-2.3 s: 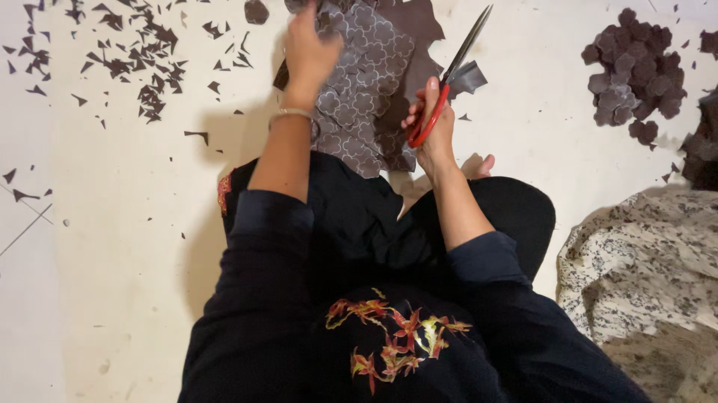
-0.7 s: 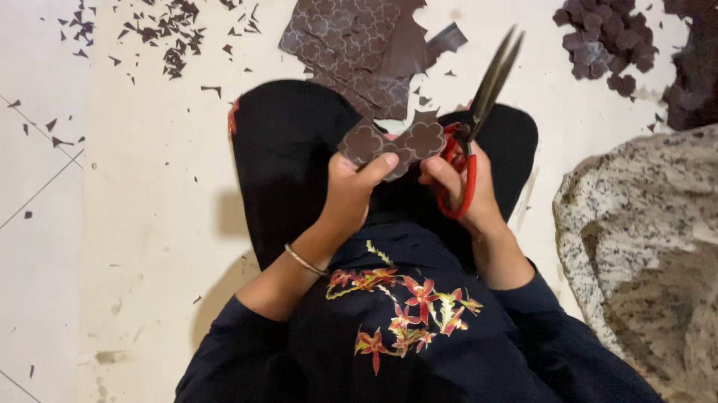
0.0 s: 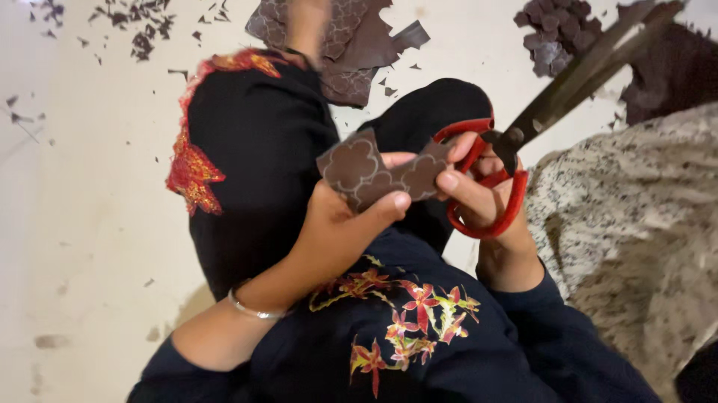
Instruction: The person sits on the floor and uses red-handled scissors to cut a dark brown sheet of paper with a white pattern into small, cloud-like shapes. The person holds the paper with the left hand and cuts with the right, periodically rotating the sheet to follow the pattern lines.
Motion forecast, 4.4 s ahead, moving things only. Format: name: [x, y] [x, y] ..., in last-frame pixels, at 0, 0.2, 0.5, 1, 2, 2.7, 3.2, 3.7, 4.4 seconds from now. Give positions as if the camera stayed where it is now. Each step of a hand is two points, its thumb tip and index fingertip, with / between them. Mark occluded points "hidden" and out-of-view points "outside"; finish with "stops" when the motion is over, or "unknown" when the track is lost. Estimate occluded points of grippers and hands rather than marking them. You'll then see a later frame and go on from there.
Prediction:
red-handled scissors: [507, 143] [533, 117] [534, 64] [536, 8] outside outside outside outside [401, 5]
brown paper strip with white pattern: [381, 174] [405, 158] [428, 129] outside outside outside outside outside outside
left hand: [405, 198]/[412, 160] [441, 184]/[445, 136] [498, 168]/[458, 60] outside outside outside outside outside outside
right hand: [446, 177]/[456, 157] [469, 163]/[477, 138] [475, 109]/[483, 90] [505, 40]/[500, 26] outside outside/[390, 30] outside/[377, 8] outside/[402, 31] [409, 1]/[406, 52]

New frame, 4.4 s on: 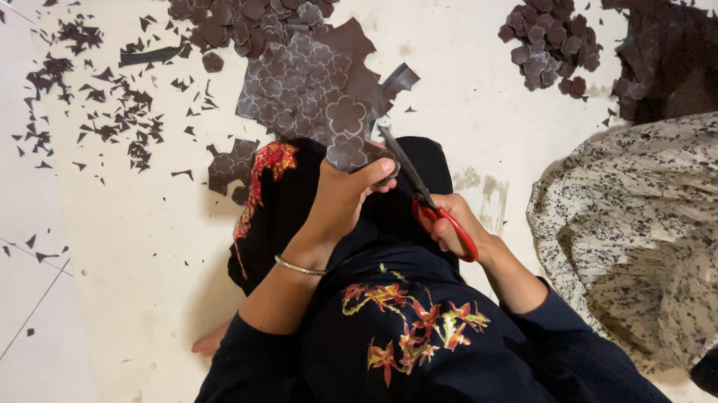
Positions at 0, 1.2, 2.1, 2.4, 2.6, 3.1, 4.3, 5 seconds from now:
red-handled scissors: [424, 197] [411, 191] [410, 182] [414, 182] [415, 183] [419, 188] [431, 178] [421, 187]
brown paper strip with white pattern: [353, 142] [345, 126] [381, 141] [383, 143] [382, 145] [381, 147] stops
left hand: [385, 162]/[386, 152] [353, 139]/[359, 134] [393, 161]/[377, 134] [397, 162]/[380, 135] [394, 163]/[379, 135] [397, 165]/[380, 136] [393, 169]/[354, 127] [390, 166]/[361, 135]
right hand: [441, 224]/[432, 226] [412, 217]/[391, 203] [430, 224]/[390, 197] [436, 225]/[394, 197] [439, 225]/[395, 193] [444, 223]/[404, 199] [464, 210]/[438, 200] [464, 222]/[419, 216]

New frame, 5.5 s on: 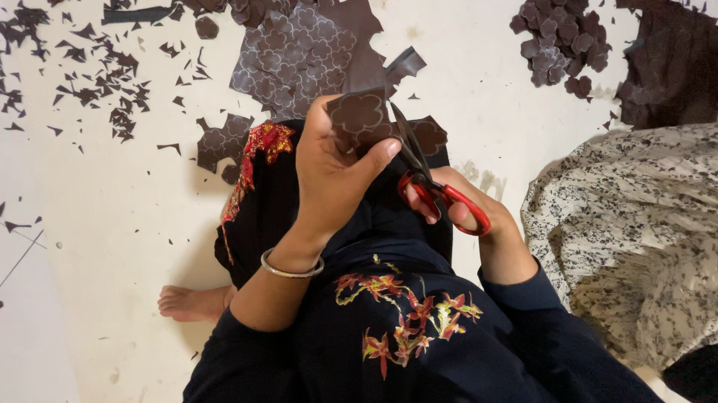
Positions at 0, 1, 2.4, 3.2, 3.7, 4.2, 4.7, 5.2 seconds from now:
red-handled scissors: [423, 176] [419, 178] [412, 177] [449, 148] [458, 145] [441, 161] [425, 184] [425, 188]
brown paper strip with white pattern: [377, 123] [376, 122] [368, 126] [358, 115] [346, 119] stops
small brown flower-shaped cutout: hidden hidden hidden [385, 156] [411, 168] [394, 149] [394, 154] [394, 159]
left hand: [392, 143]/[366, 106] [392, 139]/[361, 98] [384, 142]/[391, 126] [386, 139]/[393, 135] [403, 151]/[408, 125] [390, 152]/[387, 142] [401, 158]/[391, 146] [404, 160]/[396, 147]
right hand: [472, 213]/[418, 208] [467, 203]/[432, 218] [454, 202]/[416, 218] [482, 170]/[417, 184] [424, 170]/[429, 169] [444, 193]/[412, 162] [446, 224]/[402, 189] [456, 226]/[409, 204]

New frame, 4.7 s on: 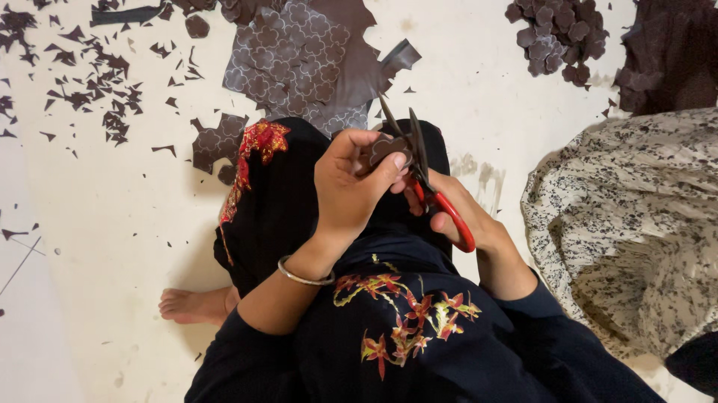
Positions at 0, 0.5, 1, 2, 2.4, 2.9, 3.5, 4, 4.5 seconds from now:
small brown flower-shaped cutout: [390, 153] [390, 158] [391, 157] [389, 164] [387, 161] [385, 161] [387, 159] [387, 172] [386, 181]
left hand: [397, 157]/[387, 145] [401, 159]/[392, 146] [401, 157]/[391, 144] [394, 162]/[387, 155] [391, 158]/[384, 147] [391, 160]/[382, 152] [388, 154]/[401, 146] [390, 168]/[389, 158] [389, 173]/[386, 170]
right hand: [445, 224]/[399, 188] [456, 227]/[407, 203] [459, 223]/[410, 209] [454, 231]/[397, 199] [450, 230]/[413, 207] [445, 227]/[433, 214] [449, 226]/[416, 186] [454, 234]/[420, 200] [459, 238]/[441, 213]

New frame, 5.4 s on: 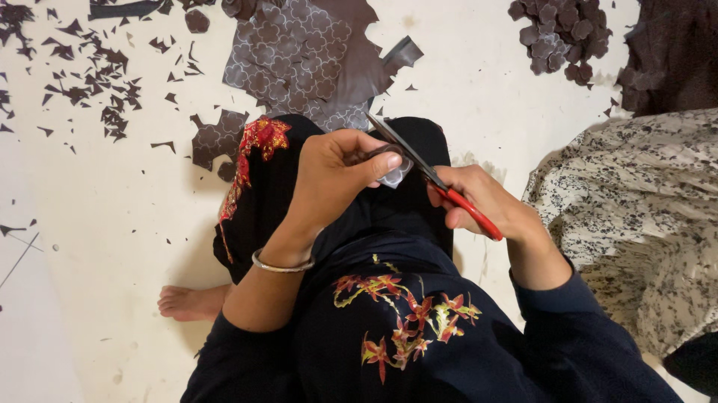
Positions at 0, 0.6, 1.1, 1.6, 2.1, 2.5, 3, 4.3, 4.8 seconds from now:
red-handled scissors: [433, 177] [458, 135] [436, 150] [414, 175] [411, 174] [429, 160] [428, 177] [430, 184] [443, 174]
small brown flower-shaped cutout: [390, 166] [410, 152] [386, 137] [387, 139] [388, 144] [376, 133] [391, 144] [396, 153] [394, 158]
left hand: [392, 160]/[391, 155] [405, 161]/[403, 149] [390, 147]/[383, 134] [393, 142]/[378, 134] [395, 145]/[381, 144] [380, 141]/[377, 128] [397, 150]/[397, 147] [403, 157]/[401, 160] [399, 167]/[400, 159]
right hand: [458, 226]/[443, 203] [428, 163]/[429, 159] [437, 181]/[408, 162] [422, 206]/[391, 187] [419, 205]/[391, 195] [425, 185]/[405, 175] [444, 212]/[405, 189] [466, 218]/[415, 206] [460, 216]/[426, 186]

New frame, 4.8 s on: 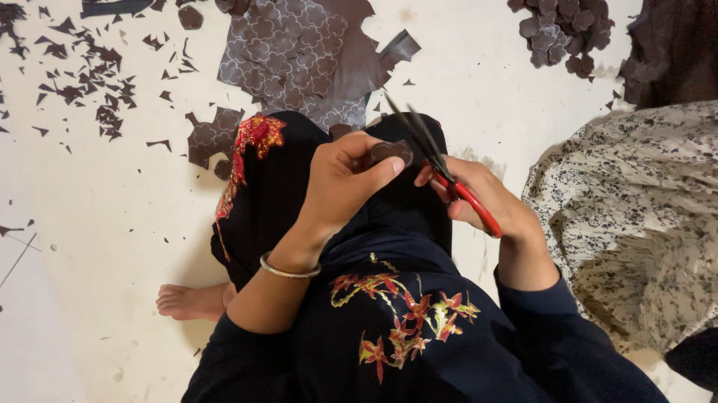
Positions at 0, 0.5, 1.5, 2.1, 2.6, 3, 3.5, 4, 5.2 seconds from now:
red-handled scissors: [441, 171] [434, 176] [433, 178] [430, 175] [428, 180] [447, 132] [416, 158] stops
small brown flower-shaped cutout: [390, 156] [391, 166] [390, 171] [389, 176] [386, 178] [373, 133] [330, 87] [317, 85] hidden
left hand: [396, 165]/[396, 157] [395, 174]/[397, 170] [398, 171]/[393, 170] [398, 175]/[395, 179] [396, 176]/[392, 183] [369, 133]/[381, 132] [303, 87]/[326, 72] [291, 84]/[314, 71] outside
right hand: [458, 215]/[424, 184] [459, 224]/[426, 195] [479, 221]/[442, 211] [467, 224]/[428, 200] [463, 224]/[437, 208] [431, 163]/[441, 158] [399, 185]/[432, 161] stops

